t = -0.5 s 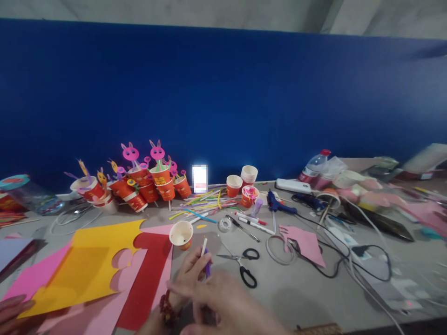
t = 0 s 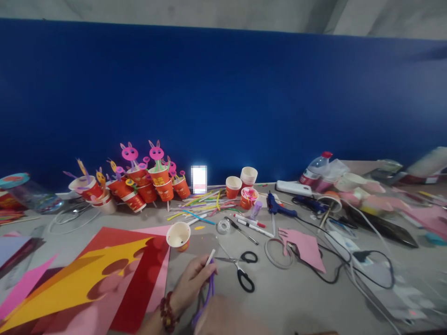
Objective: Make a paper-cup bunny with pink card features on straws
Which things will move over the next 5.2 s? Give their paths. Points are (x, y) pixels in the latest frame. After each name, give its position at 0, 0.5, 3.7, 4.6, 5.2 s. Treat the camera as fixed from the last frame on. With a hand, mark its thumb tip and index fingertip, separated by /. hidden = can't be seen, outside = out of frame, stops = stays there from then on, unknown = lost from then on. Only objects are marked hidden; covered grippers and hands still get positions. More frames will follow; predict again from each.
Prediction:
purple straws: (209, 290) (209, 295) (191, 266) (192, 242) (186, 254)
white straw: (210, 259) (211, 261) hidden (157, 284) hidden
stack of yellow, red and pink card sheets: (105, 276) (105, 276) (145, 271) (134, 272) (141, 265)
left hand: (217, 263)/(216, 277) (216, 265)/(217, 277) (94, 269)/(108, 258) (157, 288)/(157, 267) (148, 252)/(140, 233)

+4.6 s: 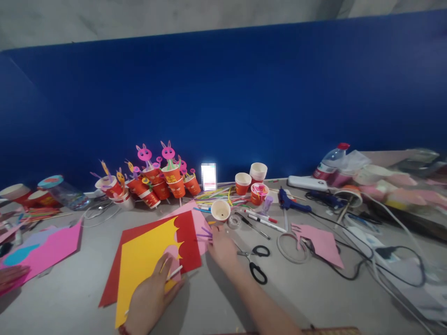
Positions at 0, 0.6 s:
purple straws: (205, 235) (199, 245)
stack of yellow, red and pink card sheets: (154, 259) (160, 251)
left hand: (174, 276)/(173, 258) (165, 242)/(157, 225)
right hand: (212, 242)/(211, 230) (211, 238)/(202, 228)

